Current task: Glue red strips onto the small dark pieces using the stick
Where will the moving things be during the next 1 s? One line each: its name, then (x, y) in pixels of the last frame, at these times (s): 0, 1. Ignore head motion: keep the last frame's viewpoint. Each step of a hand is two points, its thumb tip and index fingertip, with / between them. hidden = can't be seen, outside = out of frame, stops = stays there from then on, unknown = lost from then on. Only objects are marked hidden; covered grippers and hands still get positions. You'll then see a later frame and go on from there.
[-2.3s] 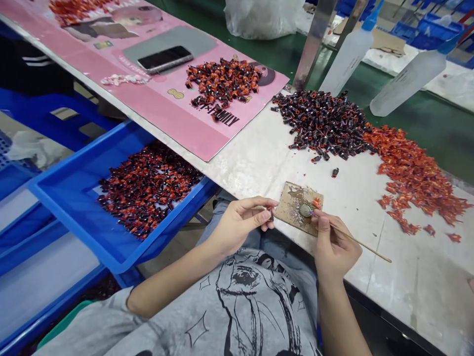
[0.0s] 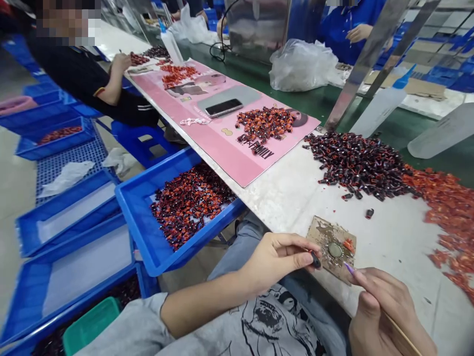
thin wooden glue stick: (396, 325) (395, 307)
left hand: (325, 264)/(320, 254) (313, 259)/(309, 250)
right hand: (354, 281)/(351, 276) (351, 266)/(347, 262)

